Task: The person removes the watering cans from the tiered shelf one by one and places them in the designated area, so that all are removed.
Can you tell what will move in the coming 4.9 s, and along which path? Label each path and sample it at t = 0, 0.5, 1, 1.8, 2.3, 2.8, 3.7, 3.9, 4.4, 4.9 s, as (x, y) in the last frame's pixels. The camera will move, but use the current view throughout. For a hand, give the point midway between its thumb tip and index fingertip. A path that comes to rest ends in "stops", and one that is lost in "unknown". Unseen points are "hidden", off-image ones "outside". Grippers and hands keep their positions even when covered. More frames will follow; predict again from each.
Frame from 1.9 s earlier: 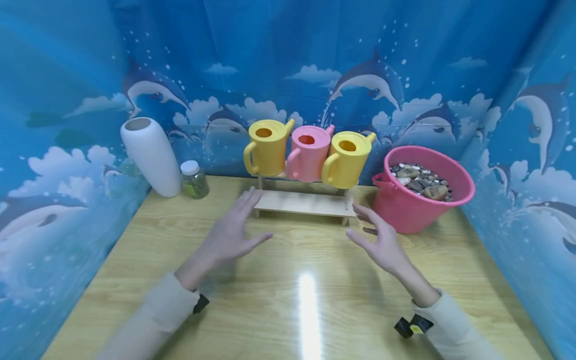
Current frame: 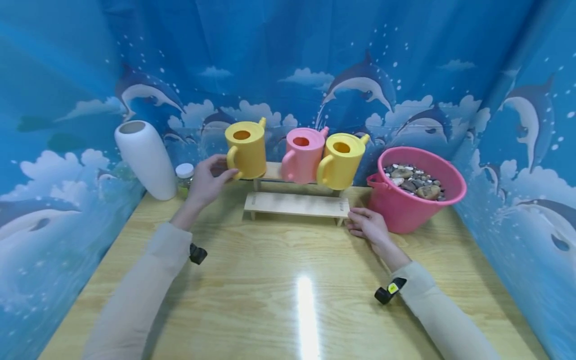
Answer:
yellow watering can: (247, 151) (215, 156) (221, 180) (225, 189) stops
pink watering can: (304, 156) (304, 156) (304, 156) (304, 156) (304, 156) (304, 156) (269, 151) (238, 154) (163, 184) (136, 215)
left hand: (235, 164) (208, 172) (214, 195) (208, 190) (238, 161) (284, 163) (256, 169) (224, 175) (149, 209) (121, 242)

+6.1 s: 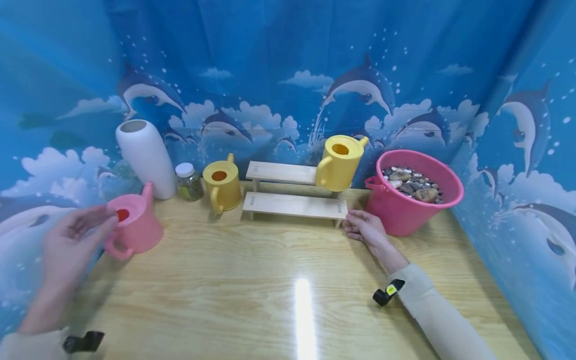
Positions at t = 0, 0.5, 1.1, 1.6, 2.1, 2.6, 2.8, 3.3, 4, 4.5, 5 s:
yellow watering can: (340, 163) (340, 163) (340, 163) (340, 163) (334, 166) (296, 159) (270, 155) (213, 175) (172, 206) (178, 220) (179, 223)
left hand: (111, 210) (213, 186) (296, 174) (321, 167) (318, 174) (280, 173) (255, 173) (194, 193) (154, 230) (158, 242) (161, 247)

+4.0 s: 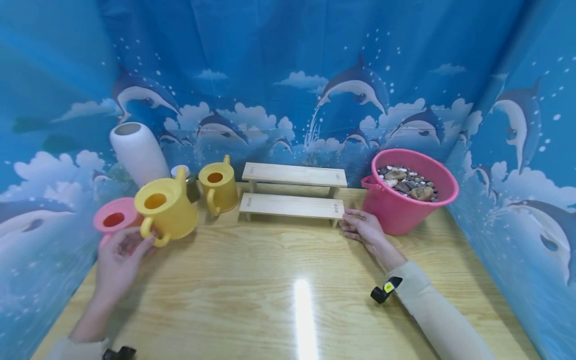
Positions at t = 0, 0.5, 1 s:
yellow watering can: (168, 208) (174, 222) (175, 225)
left hand: (150, 233) (154, 245) (157, 249)

